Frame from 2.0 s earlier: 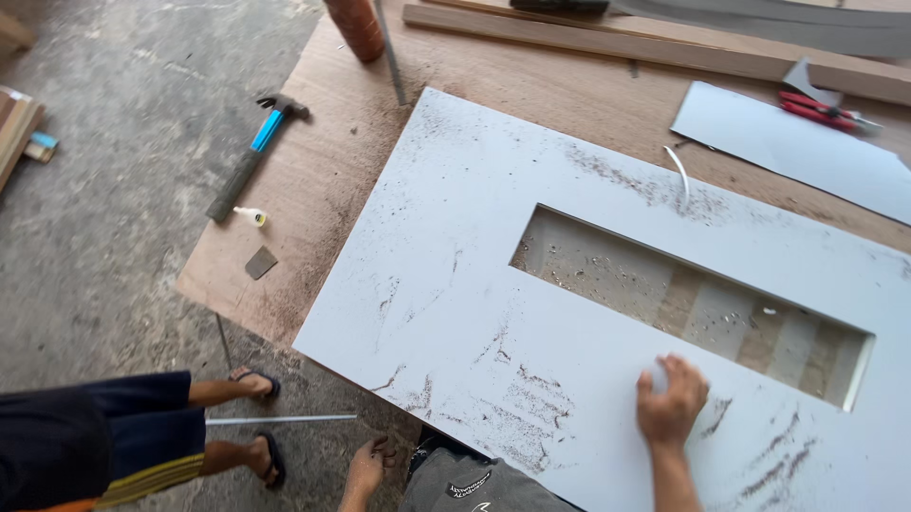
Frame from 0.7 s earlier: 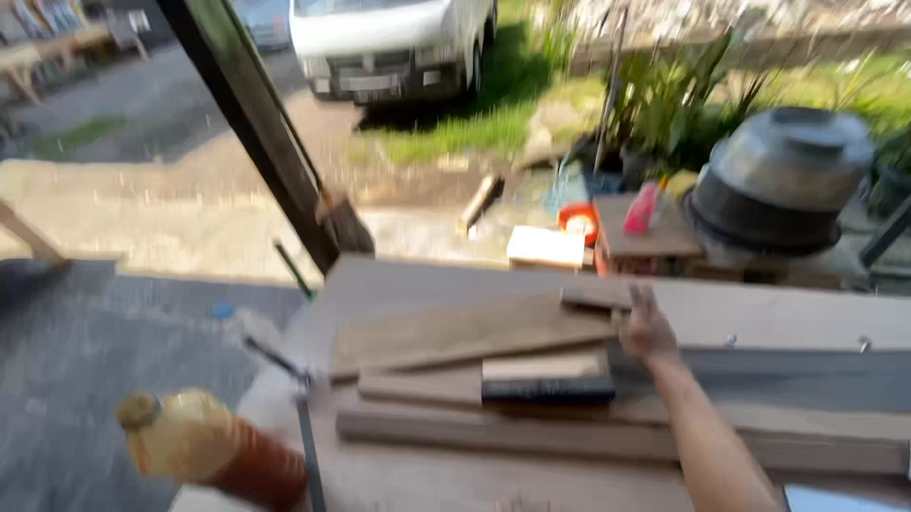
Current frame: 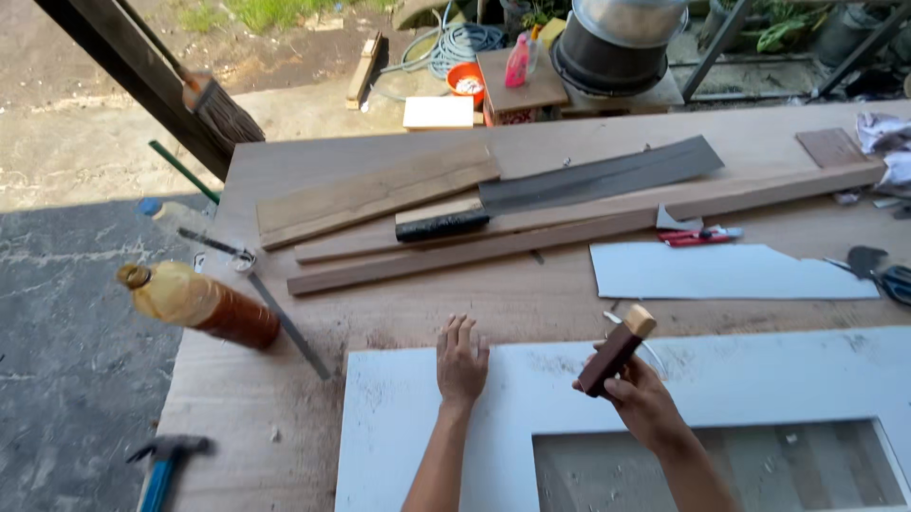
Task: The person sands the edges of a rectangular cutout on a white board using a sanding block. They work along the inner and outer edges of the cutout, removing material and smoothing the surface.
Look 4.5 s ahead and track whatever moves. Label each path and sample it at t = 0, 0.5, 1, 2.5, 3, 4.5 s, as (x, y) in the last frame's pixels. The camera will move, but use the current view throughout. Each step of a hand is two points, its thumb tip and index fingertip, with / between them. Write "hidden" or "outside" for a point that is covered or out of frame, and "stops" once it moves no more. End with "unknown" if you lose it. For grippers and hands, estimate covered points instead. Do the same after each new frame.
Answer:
wooden sanding block with maroon sandpaper: (616, 350) outside outside outside outside outside
left hand: (482, 339)/(474, 322) outside outside outside outside/(910, 500) outside
right hand: (607, 383)/(596, 349) outside outside outside outside outside

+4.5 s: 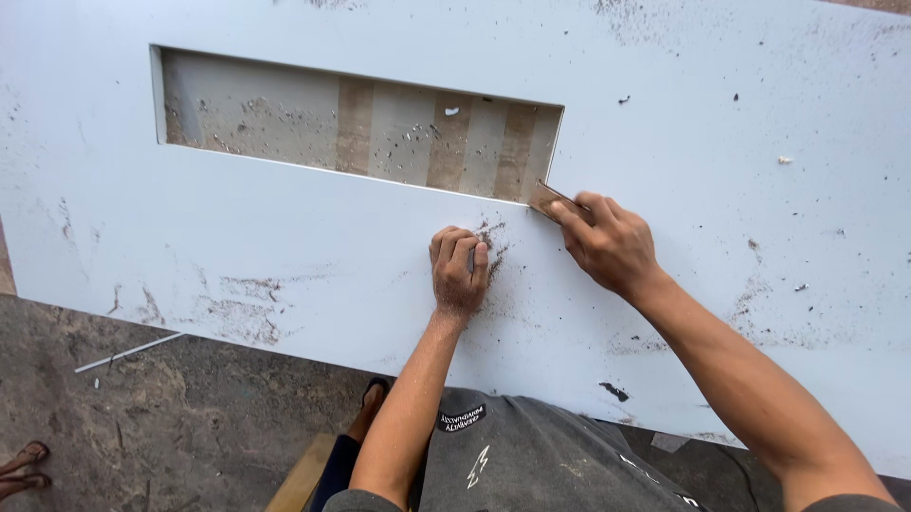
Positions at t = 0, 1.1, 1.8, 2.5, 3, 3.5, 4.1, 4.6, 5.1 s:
wooden sanding block with maroon sandpaper: (565, 210) (556, 210) (559, 206) (556, 213) (548, 207) (551, 212) (586, 222) (621, 224) (570, 117)
left hand: (483, 242)/(479, 249) (491, 240)/(486, 243) (536, 342)/(535, 334) (478, 300)/(474, 303) (471, 300)/(470, 306) (472, 303)/(470, 308) (485, 288)/(482, 281) (528, 300)/(554, 284) (525, 206)/(523, 197)
right hand: (564, 225)/(560, 211) (558, 219)/(547, 208) (550, 219)/(545, 206) (556, 228)/(549, 214) (546, 219)/(544, 208) (549, 227)/(546, 213) (585, 235)/(581, 218) (616, 234)/(639, 213) (575, 123)/(567, 113)

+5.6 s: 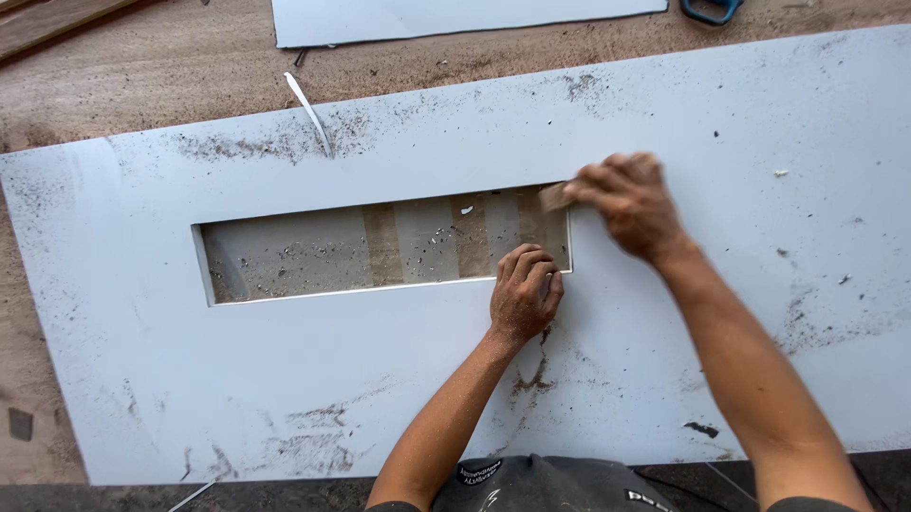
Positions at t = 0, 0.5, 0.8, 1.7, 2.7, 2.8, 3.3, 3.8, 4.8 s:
wooden sanding block with maroon sandpaper: (575, 191) (767, 221) (676, 245) (568, 139) (570, 147) (561, 144) (554, 125) (544, 151) (645, 161)
left hand: (558, 272)/(554, 274) (587, 224)/(560, 187) (554, 222)/(563, 211) (567, 122)/(562, 124) (471, 138)/(451, 103) (472, 138)/(452, 101) (474, 134)/(457, 101) stops
right hand: (585, 193)/(572, 192) (766, 234)/(783, 209) (670, 248)/(687, 221) (541, 171)/(570, 159) (547, 168)/(599, 134) (542, 167)/(589, 130) (540, 154)/(568, 104) (537, 180)/(555, 133) (609, 162)/(621, 163)

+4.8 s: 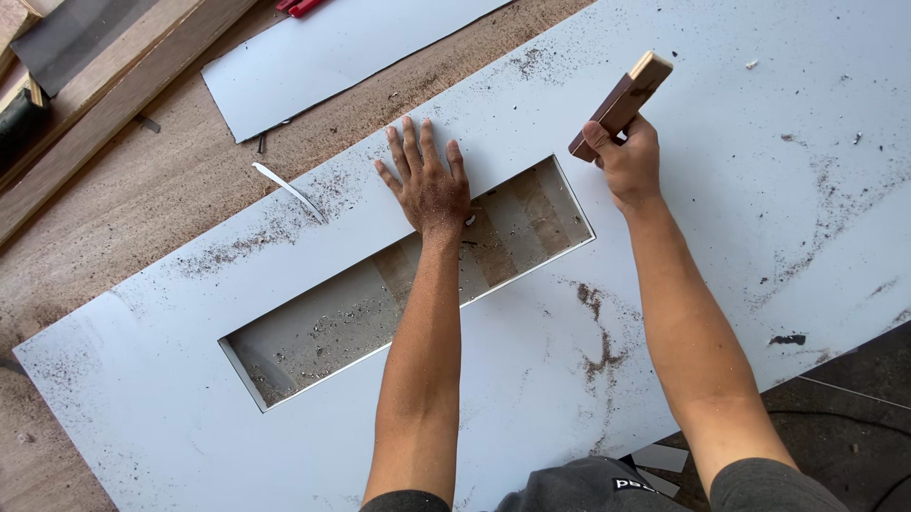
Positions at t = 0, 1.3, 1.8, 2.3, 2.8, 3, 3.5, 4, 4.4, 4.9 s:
wooden sanding block with maroon sandpaper: (621, 107) (603, 121) (659, 157) (659, 161) (576, 110) (563, 116) (547, 120) (546, 116) (541, 143) (654, 140)
left hand: (451, 143)/(427, 122) (450, 142)/(427, 122) (561, 200)/(570, 145) (552, 202)/(555, 162) (462, 181)/(445, 148) (423, 173)/(405, 148) (416, 169)/(401, 150) (417, 168)/(402, 151) (418, 169)/(401, 152) (542, 165)/(558, 144)
right hand: (587, 121)/(598, 118) (565, 128)/(597, 141) (640, 158)/(637, 172) (639, 162)/(636, 173) (552, 122)/(564, 112) (549, 146)/(573, 113) (536, 147)/(561, 117) (538, 146)/(562, 113) (538, 173)/(556, 137) (628, 140)/(652, 134)

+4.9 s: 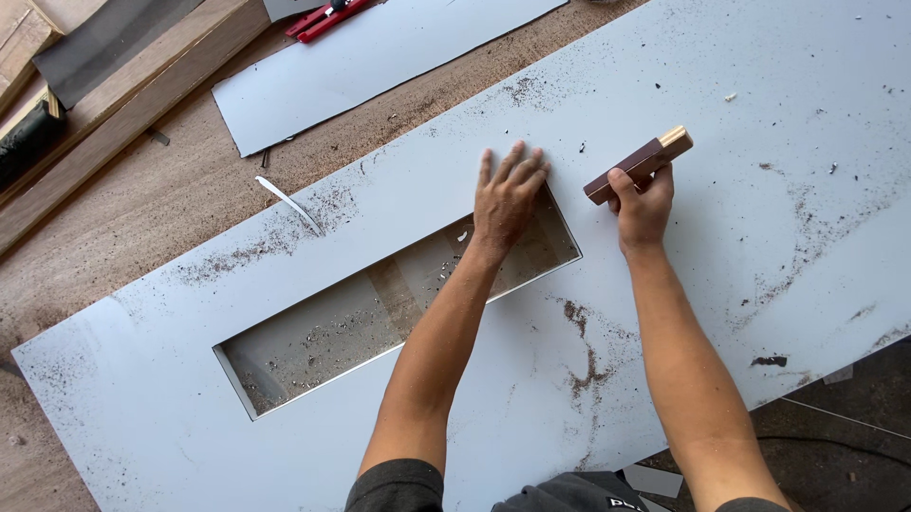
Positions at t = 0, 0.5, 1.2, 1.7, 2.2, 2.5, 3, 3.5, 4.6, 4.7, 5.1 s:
wooden sanding block with maroon sandpaper: (638, 165) (573, 154) (585, 131) (605, 138) (572, 162) (595, 149) (571, 165) (583, 176) outside (577, 499) (550, 480)
left hand: (533, 186)/(549, 166) (461, 150)/(478, 157) (479, 158)/(489, 163) (538, 251)/(552, 227) (435, 380)/(442, 383) (423, 385)/(430, 389) (425, 384)/(429, 388) (423, 387)/(428, 393) outside outside outside
right hand: (613, 165)/(637, 159) (556, 156)/(585, 156) (564, 128)/(591, 134) (597, 131)/(603, 144) (552, 172)/(582, 159) (576, 156)/(605, 144) (554, 173)/(580, 163) (564, 180)/(589, 170) outside/(551, 491) outside/(555, 474) (545, 501)/(524, 461)

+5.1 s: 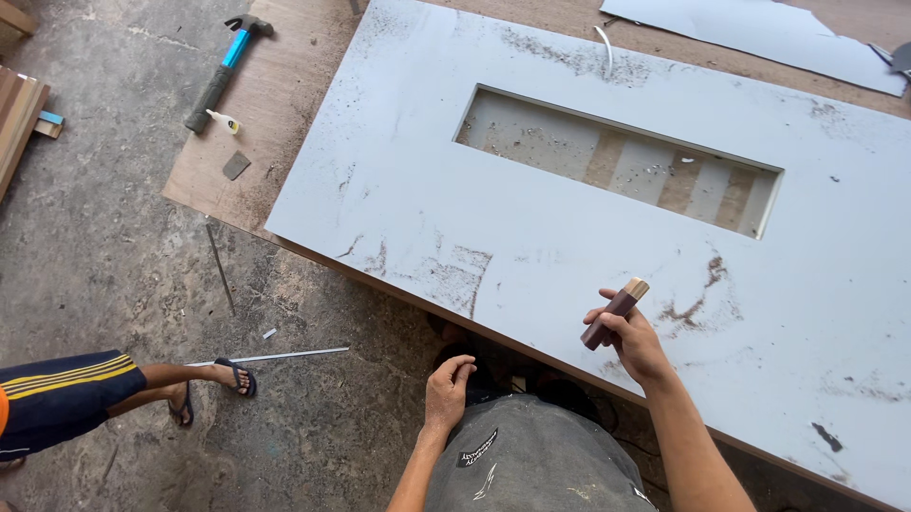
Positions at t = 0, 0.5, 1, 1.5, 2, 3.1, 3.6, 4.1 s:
wooden sanding block with maroon sandpaper: (613, 313) (522, 166) (438, 113) (428, 120) (434, 125) (430, 126) (434, 126) (435, 115)
left hand: (467, 365)/(474, 361) (381, 218)/(384, 219) (432, 100)/(437, 96) (422, 115)/(420, 115) (428, 121)/(423, 121) (424, 126)/(418, 125) (428, 125)/(421, 121) (431, 108)/(427, 105)
right hand: (603, 315)/(601, 293) (503, 169)/(524, 157) (441, 129)/(453, 103) (452, 130)/(452, 113) (454, 133)/(458, 120) (450, 131)/(455, 117) (452, 133)/(458, 119) (449, 120)/(460, 112)

